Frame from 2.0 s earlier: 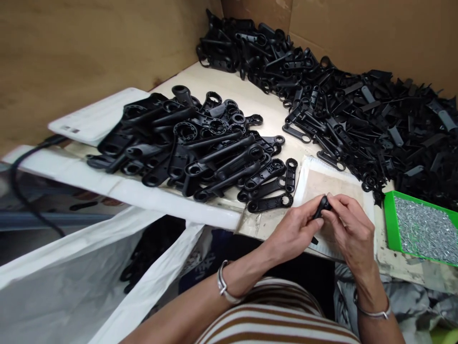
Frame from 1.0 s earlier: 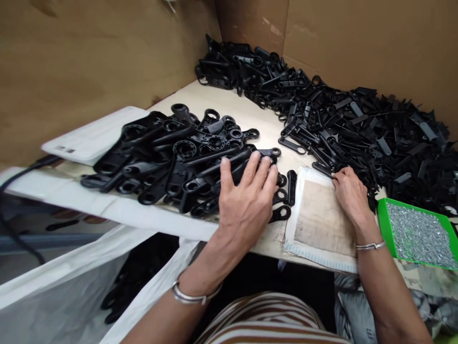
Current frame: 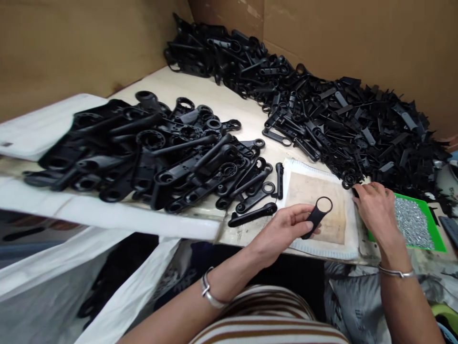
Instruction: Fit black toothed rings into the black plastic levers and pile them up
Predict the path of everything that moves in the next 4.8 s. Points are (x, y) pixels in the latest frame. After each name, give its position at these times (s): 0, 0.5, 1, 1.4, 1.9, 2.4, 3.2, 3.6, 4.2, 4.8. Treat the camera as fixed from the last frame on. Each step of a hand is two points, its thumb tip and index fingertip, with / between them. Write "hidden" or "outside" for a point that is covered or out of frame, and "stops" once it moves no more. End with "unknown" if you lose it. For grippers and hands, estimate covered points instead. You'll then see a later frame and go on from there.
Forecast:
black plastic lever: (316, 217) (295, 223) (292, 216) (295, 214) (296, 214) (304, 218) hidden hidden hidden hidden
black toothed ring: (356, 192) (327, 204) (325, 204) (325, 203) (307, 202) (310, 214) hidden hidden hidden hidden
black plastic lever: hidden hidden hidden hidden hidden hidden hidden (310, 150) (319, 166) (309, 189)
black toothed ring: hidden hidden hidden hidden hidden hidden (347, 181) (338, 189) (329, 204) (327, 202)
black toothed ring: hidden hidden hidden hidden hidden hidden (355, 181) (348, 187) (338, 188) (338, 188)
left hand: (323, 225)/(320, 214) (313, 228)/(313, 213) (307, 224)/(307, 201) (308, 223)/(309, 199) (309, 223)/(317, 199) (305, 222)/(315, 210) (268, 182)/(278, 173) (302, 155)/(304, 163) (320, 169)/(319, 172) (318, 199)/(322, 182)
right hand: (356, 195)/(353, 189) (334, 206)/(327, 201) (324, 200)/(318, 199) (325, 208)/(319, 199) (309, 210)/(306, 197) (312, 215)/(303, 207) (347, 182)/(345, 175) (341, 187)/(344, 184) (334, 202)/(323, 197) (328, 205)/(320, 200)

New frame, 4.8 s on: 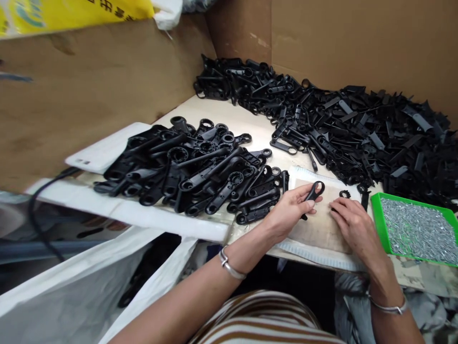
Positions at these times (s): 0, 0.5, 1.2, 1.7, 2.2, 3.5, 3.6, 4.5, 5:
black plastic lever: (312, 196) (312, 202) (318, 211) (315, 212) hidden hidden hidden hidden hidden
black toothed ring: (333, 209) (339, 214) (326, 201) (321, 206) hidden hidden hidden hidden hidden
black toothed ring: (344, 195) (344, 195) (344, 195) (344, 195) hidden (328, 207) (334, 205) (315, 199) (320, 208)
black plastic lever: (312, 160) (312, 160) (312, 160) (312, 160) (312, 157) (310, 215) (309, 214) (307, 210) (311, 214)
left hand: (321, 205)/(325, 188) (319, 213)/(325, 192) (325, 220)/(335, 201) (316, 216)/(322, 209) (274, 194)/(283, 185) (318, 223)/(319, 206) (317, 222)/(319, 204) (315, 223)/(325, 197) (319, 221)/(327, 204)
right hand: (334, 212)/(326, 207) (339, 217)/(333, 209) (324, 208)/(323, 197) (320, 209)/(312, 204) (318, 168)/(317, 167) (331, 207)/(322, 204) (335, 202)/(326, 198) (319, 207)/(315, 197) (327, 218)/(326, 203)

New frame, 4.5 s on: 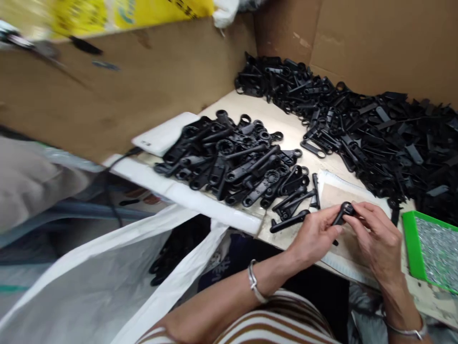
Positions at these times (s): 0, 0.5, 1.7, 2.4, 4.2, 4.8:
black toothed ring: (348, 207) (353, 216) hidden hidden hidden hidden
black plastic lever: (316, 190) (316, 190) (315, 187) (313, 171) (296, 182) hidden
left hand: (347, 232)/(359, 207) (355, 230)/(362, 214) (312, 224)/(321, 210) (299, 196)/(308, 186) (293, 212)/(306, 206) (331, 212)/(337, 204)
right hand: (350, 216)/(347, 205) (356, 227)/(354, 212) (306, 150)/(306, 128) (331, 162)/(321, 149) (324, 167)/(313, 163) (372, 216)/(362, 203)

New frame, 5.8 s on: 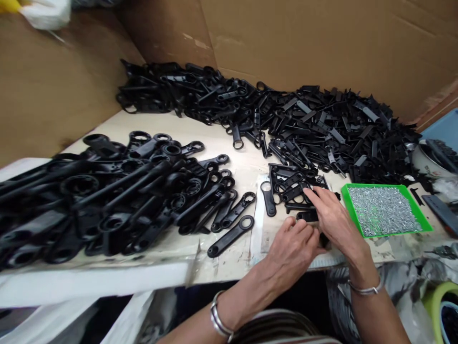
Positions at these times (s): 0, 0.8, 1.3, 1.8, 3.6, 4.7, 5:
black plastic lever: (322, 238) (329, 236) (327, 245) (284, 238) (271, 265) (283, 238) (281, 246)
black toothed ring: hidden hidden hidden (322, 187) hidden (286, 230) (285, 238)
left hand: (324, 245)/(315, 238) (308, 249)/(311, 249) (314, 255)/(316, 250) (282, 221)/(296, 246) (276, 276)/(295, 259) (281, 257)/(288, 223) (282, 255)/(288, 228)
right hand: (323, 207)/(305, 189) (340, 236)/(333, 225) (333, 246)/(330, 237) (326, 193)/(320, 185) unknown

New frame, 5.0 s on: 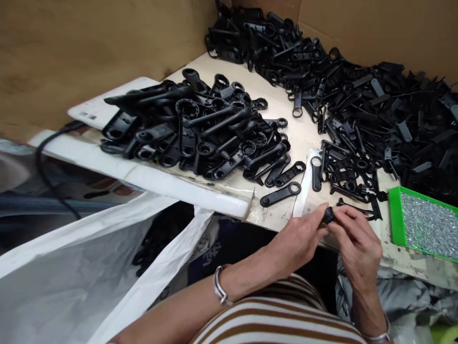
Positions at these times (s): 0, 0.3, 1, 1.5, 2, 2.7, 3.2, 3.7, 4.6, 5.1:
black plastic lever: (316, 174) (316, 174) (323, 181) (321, 201) (313, 203) (310, 203) (315, 209) (320, 219) hidden hidden
black toothed ring: hidden hidden hidden (372, 197) (327, 217) (333, 203) (323, 197) (327, 216) hidden hidden
black plastic lever: hidden hidden hidden (347, 193) (347, 193) (347, 193) (347, 193) (347, 193) (339, 222) (322, 210)
left hand: (324, 227)/(332, 206) (317, 227)/(324, 207) (286, 170)/(297, 151) (338, 204)/(328, 187) (325, 207)/(326, 191) (324, 210)/(326, 192) (324, 217)/(330, 193) (324, 225)/(332, 208) (340, 224)/(347, 221) (337, 221)/(338, 198)
right hand: (331, 221)/(330, 210) (322, 220)/(310, 213) (328, 196)/(323, 195) (367, 199)/(363, 190) (340, 214)/(326, 209) (331, 211)/(326, 198) (325, 205)/(319, 193) (330, 217)/(316, 213) (358, 217)/(348, 211) (370, 193)/(367, 179)

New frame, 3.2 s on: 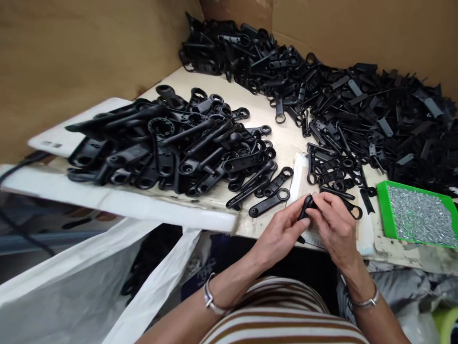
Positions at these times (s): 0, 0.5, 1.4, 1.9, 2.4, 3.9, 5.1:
black plastic lever: (304, 214) (311, 224) hidden hidden hidden hidden hidden
black toothed ring: (311, 202) (317, 220) hidden hidden hidden hidden hidden
black plastic lever: (336, 193) (336, 193) (332, 223) (314, 214) (308, 211) (315, 218) hidden
black toothed ring: hidden hidden hidden (362, 182) (325, 215) (324, 214) hidden
left hand: (314, 222)/(319, 196) (314, 230)/(322, 210) (331, 227)/(338, 222) (326, 225)/(326, 200) (322, 222)/(319, 196) (317, 223)/(326, 208) (280, 164)/(284, 150)
right hand: (314, 209)/(307, 198) (320, 221)/(307, 218) (348, 217)/(338, 212) (359, 191)/(355, 177) (331, 219)/(319, 210) (324, 214)/(311, 209) unknown

